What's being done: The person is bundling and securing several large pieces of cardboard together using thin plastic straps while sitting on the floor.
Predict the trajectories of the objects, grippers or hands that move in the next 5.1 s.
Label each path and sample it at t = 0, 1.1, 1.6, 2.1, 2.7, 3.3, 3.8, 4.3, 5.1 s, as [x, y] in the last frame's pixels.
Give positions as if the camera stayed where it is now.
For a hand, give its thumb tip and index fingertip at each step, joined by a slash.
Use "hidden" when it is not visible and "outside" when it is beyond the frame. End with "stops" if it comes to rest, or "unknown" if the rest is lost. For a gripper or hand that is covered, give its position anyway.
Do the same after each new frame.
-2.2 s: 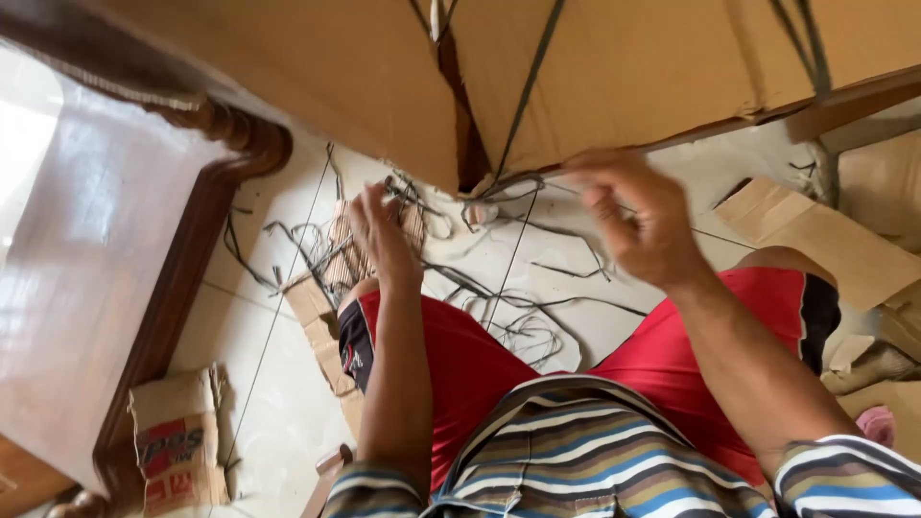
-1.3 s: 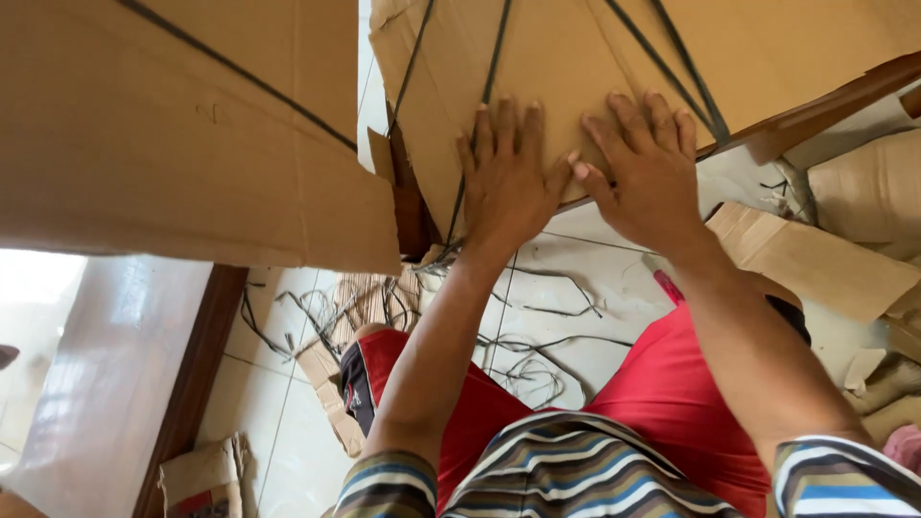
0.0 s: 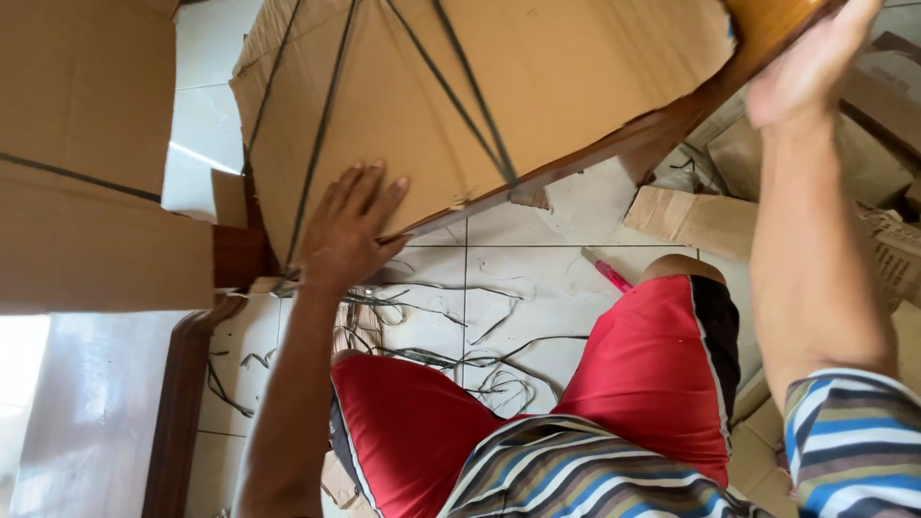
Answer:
cardboard-wrapped wooden chair: [403, 94] [382, 123] [377, 126] [371, 134] [368, 123] stops
creased rectangular cardboard sheet: [712, 223] [712, 223] [712, 223] [712, 223] [706, 250] [774, 232] [810, 264] [550, 132] [518, 66]
left hand: [409, 241]/[404, 173] [694, 142]/[667, 51] [679, 164]/[649, 112] [488, 163]/[452, 123] [489, 167]/[454, 130] [483, 169]/[450, 131] [477, 174]/[441, 136] [469, 175]/[451, 141] [472, 131]/[437, 105]
right hand: outside [832, 45]/outside [830, 40]/outside [738, 93]/[722, 101] [737, 260]/[760, 268] [797, 296]/[805, 294] [798, 318]/[789, 289] [586, 168]/[598, 163] [537, 53]/[553, 67]

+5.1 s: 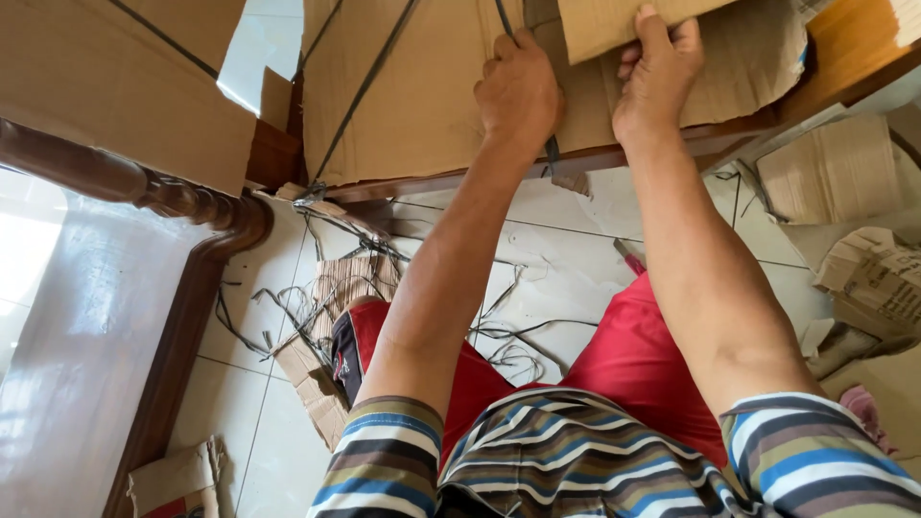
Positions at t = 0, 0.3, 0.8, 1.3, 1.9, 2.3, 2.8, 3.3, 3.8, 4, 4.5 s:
creased rectangular cardboard sheet: [633, 17] [635, 15] [641, 26] [628, 13] [587, 29] [574, 36] [570, 36] [558, 44] [545, 47] [540, 54] [548, 72]
left hand: [550, 90]/[523, 55] [546, 74]/[532, 58] outside [532, 30]/[509, 5] [521, 43]/[518, 60] [488, 37]/[486, 26] [505, 53]/[500, 69] [504, 47]/[507, 57] [465, 53]/[455, 63] [462, 50]/[428, 74] [462, 89]/[431, 105]
right hand: [647, 13]/[659, 30] [632, 20]/[637, 30] [636, 50]/[630, 66] [642, 12]/[643, 23] [584, 34]/[595, 28] [578, 46]/[575, 66] [571, 43]/[569, 65] [554, 59]/[555, 82] [576, 41]/[583, 59] [568, 60]/[571, 74] [573, 95]/[573, 111]

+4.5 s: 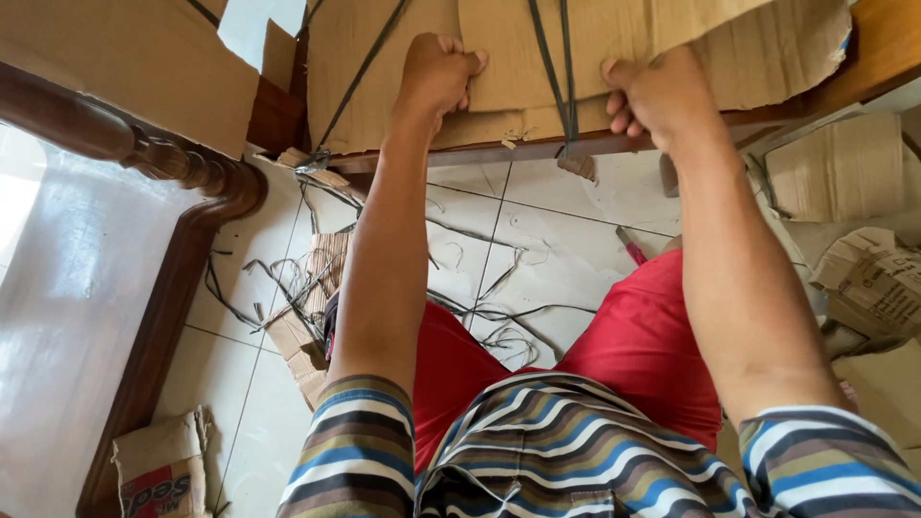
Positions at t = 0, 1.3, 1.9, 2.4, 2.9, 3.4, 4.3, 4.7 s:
creased rectangular cardboard sheet: [583, 43] [600, 85] [607, 85] [605, 94] [605, 83] [585, 90] [572, 92] [572, 93]
left hand: [483, 58]/[451, 73] [474, 155]/[484, 167] [519, 153]/[527, 165] [519, 163]/[528, 167] [503, 159]/[513, 172] [477, 163]/[485, 179] [470, 180]/[467, 178] [457, 175]/[456, 191]
right hand: [603, 72]/[601, 89] [620, 138]/[596, 163] [612, 143]/[591, 173] [612, 151]/[592, 176] [665, 150]/[648, 156] [642, 146]/[617, 158] [619, 168]/[603, 177] [627, 162]/[614, 173]

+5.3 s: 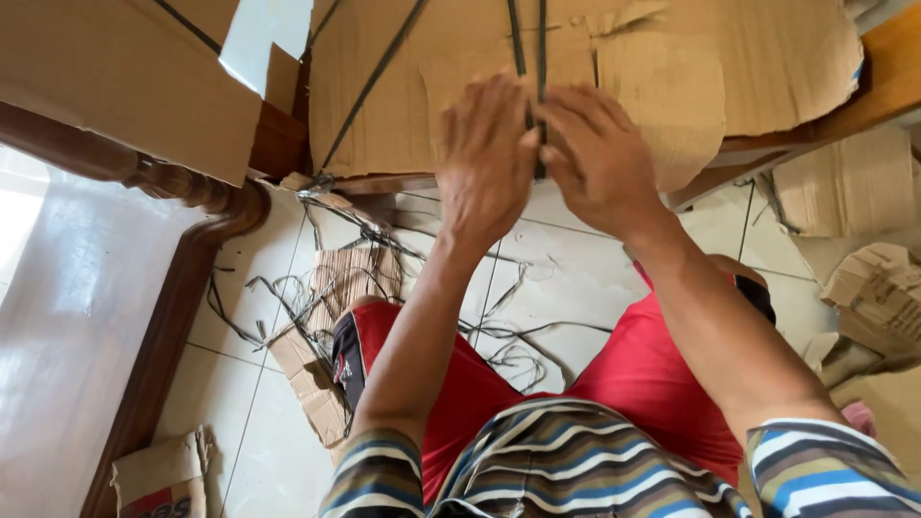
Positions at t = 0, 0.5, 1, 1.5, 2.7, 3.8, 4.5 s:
creased rectangular cardboard sheet: [576, 104] [575, 99] [575, 104] [576, 112] [560, 116] [570, 112] [571, 115]
left hand: [526, 137]/[518, 91] [523, 193]/[490, 98] [509, 189]/[495, 115] [453, 176]/[428, 170] [439, 198]/[438, 204] [608, 130]/[575, 73] [612, 166]/[598, 96]
right hand: [555, 149]/[546, 107] [558, 191]/[561, 90] [594, 186]/[588, 108] [617, 168]/[634, 97] [528, 100]/[549, 37] [631, 114]/[650, 63] [665, 122]/[711, 68]

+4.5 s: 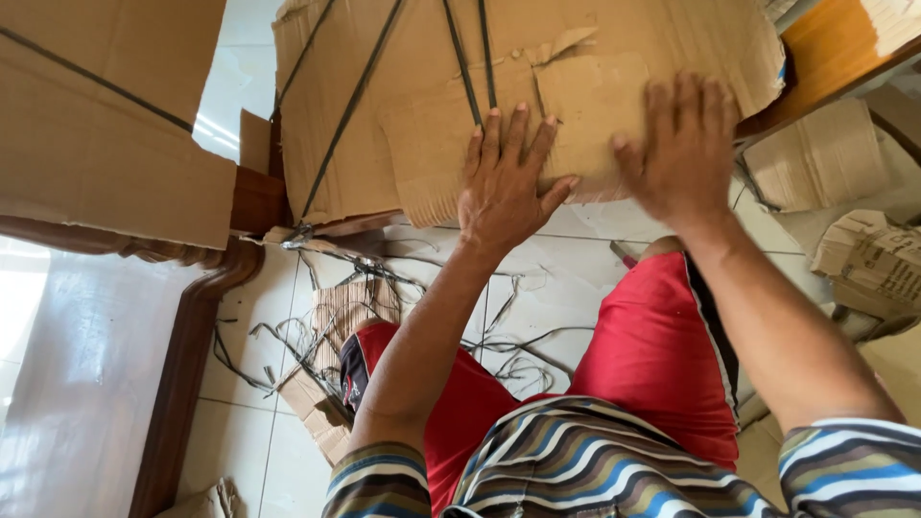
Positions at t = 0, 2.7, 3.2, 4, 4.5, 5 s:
creased rectangular cardboard sheet: [525, 141] [499, 182] stops
thin dark plastic strap: hidden [572, 241] [536, 255] [643, 247] [613, 254] [605, 234]
left hand: [576, 180]/[551, 118] [569, 253]/[572, 255] [537, 261]/[537, 263] [506, 297]/[510, 296] [585, 313]/[590, 325] [534, 278]/[529, 291]
right hand: [615, 135]/[652, 78] [674, 160]/[689, 198] [544, 280]/[522, 236] unknown

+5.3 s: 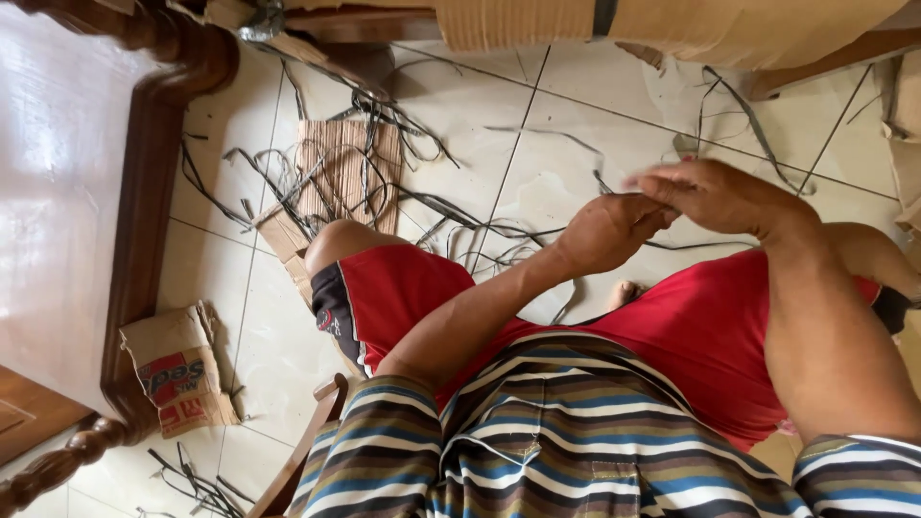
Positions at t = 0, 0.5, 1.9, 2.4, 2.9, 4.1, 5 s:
thin dark plastic strap: [691, 158] [683, 113] [737, 42] [672, 99] [734, 54] [763, 39] outside
left hand: [659, 213]/[666, 215] [560, 132]/[565, 140] [545, 147]/[553, 148] [550, 162]/[552, 164] [577, 158]/[586, 150] [726, 27]/[686, 81] outside
right hand: [644, 180]/[643, 198] [777, 94]/[768, 118] [905, 83]/[894, 89] [778, 113]/[765, 109] [846, 90]/[836, 91] [830, 77]/[848, 36] outside

